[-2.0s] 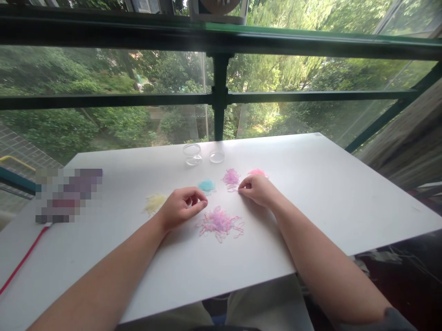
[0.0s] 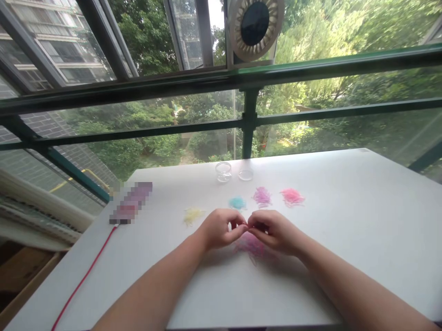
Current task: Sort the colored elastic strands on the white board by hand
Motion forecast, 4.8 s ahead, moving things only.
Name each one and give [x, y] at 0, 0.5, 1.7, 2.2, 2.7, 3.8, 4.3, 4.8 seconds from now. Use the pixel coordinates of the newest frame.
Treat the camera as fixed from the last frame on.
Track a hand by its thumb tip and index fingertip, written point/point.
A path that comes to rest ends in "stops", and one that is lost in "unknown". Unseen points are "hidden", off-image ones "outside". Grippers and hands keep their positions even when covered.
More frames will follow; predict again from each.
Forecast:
purple elastic strand: [248, 226] [249, 224] [268, 206] hidden hidden hidden hidden hidden
left hand: [245, 229]/[246, 229] [241, 224]/[240, 226] [237, 222]/[237, 224] [241, 229]/[244, 227] [243, 230]/[246, 231] [243, 230]/[246, 230] [245, 224]/[247, 229] [245, 226]/[246, 227]
right hand: [254, 230]/[254, 234] [258, 228]/[258, 230] [274, 204]/[271, 206] [270, 207]/[265, 204] [258, 227]/[251, 227] [255, 226]/[254, 228] [255, 225]/[255, 227] [253, 229]/[253, 230]

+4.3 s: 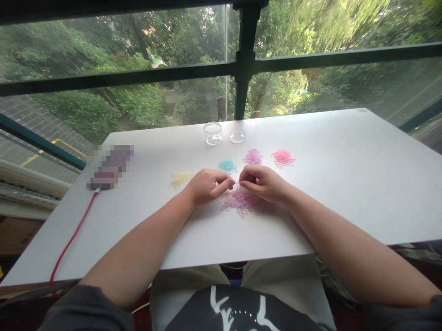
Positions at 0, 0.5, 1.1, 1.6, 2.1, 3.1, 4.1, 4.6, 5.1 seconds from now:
right hand: [243, 185]/[243, 186] [241, 188]/[241, 189] [241, 185]/[242, 185] [239, 188]/[241, 187] [245, 180]/[244, 183] [250, 177]/[248, 179] [243, 184]/[243, 186] stops

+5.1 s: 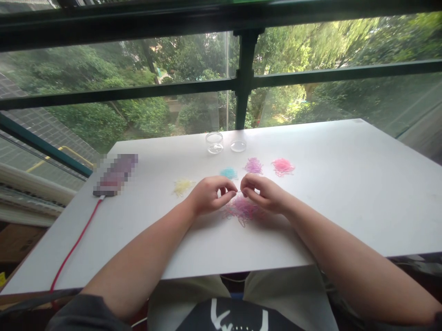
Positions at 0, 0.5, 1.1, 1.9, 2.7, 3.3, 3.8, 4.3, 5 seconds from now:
purple elastic strand: [239, 191] [238, 190] [239, 191] [239, 193] [239, 192] [253, 178] [254, 178] [254, 178] hidden
right hand: [247, 193]/[245, 194] [246, 196]/[245, 197] [246, 196]/[245, 197] [249, 197]/[247, 196] [246, 195]/[244, 196] [259, 179]/[256, 181] [264, 176]/[261, 170] [264, 174]/[260, 172] [260, 178]/[257, 179]

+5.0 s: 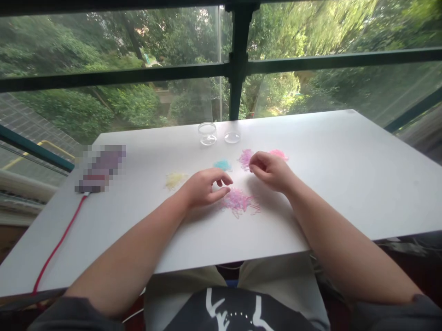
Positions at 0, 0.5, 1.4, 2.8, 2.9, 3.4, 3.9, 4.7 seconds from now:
left hand: [228, 190]/[231, 186] [228, 197]/[233, 192] [226, 189]/[232, 188] [226, 189]/[230, 184] [228, 189]/[230, 184] [228, 190]/[228, 186] [229, 187]/[223, 188] [230, 185]/[221, 187]
right hand: [254, 170]/[252, 170] [251, 203]/[248, 197] [249, 185]/[250, 187] [254, 184]/[247, 184] [253, 185]/[246, 186] [249, 184]/[239, 184] [235, 190]/[234, 190] [234, 189]/[230, 187]

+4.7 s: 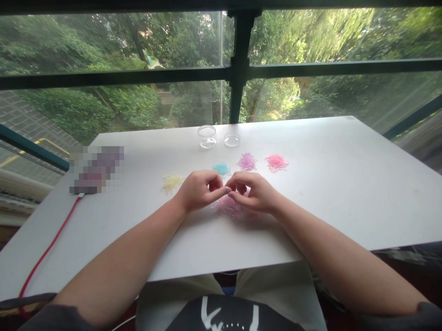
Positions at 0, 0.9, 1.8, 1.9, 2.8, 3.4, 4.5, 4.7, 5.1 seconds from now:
left hand: [228, 190]/[219, 192] [227, 188]/[218, 191] [227, 193]/[231, 189] [229, 195]/[232, 189] [229, 193]/[227, 192] [228, 192]/[227, 192] stops
right hand: [233, 194]/[228, 192] [232, 192]/[227, 190] [238, 186]/[240, 187] [236, 187]/[239, 188] [233, 192]/[234, 191] stops

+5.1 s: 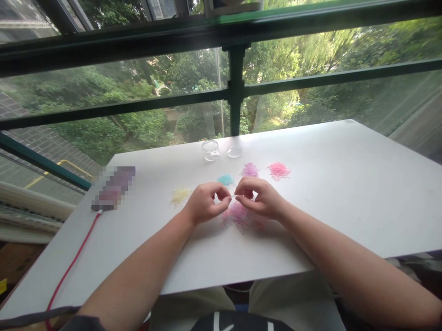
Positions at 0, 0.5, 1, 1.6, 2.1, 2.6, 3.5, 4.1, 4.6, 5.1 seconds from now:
pink elastic strand: [233, 197] [233, 196] [234, 196] [234, 197] [235, 197] [235, 196] [233, 199] [241, 187] [234, 196] [235, 199]
right hand: [240, 199]/[238, 199] [241, 198]/[239, 199] [240, 199]/[239, 198] [242, 200]/[241, 200] [242, 199]/[242, 198] [244, 198]/[244, 198] [238, 202]/[238, 198] [248, 188]/[247, 190] [240, 197]/[241, 197] [240, 200]/[239, 198]

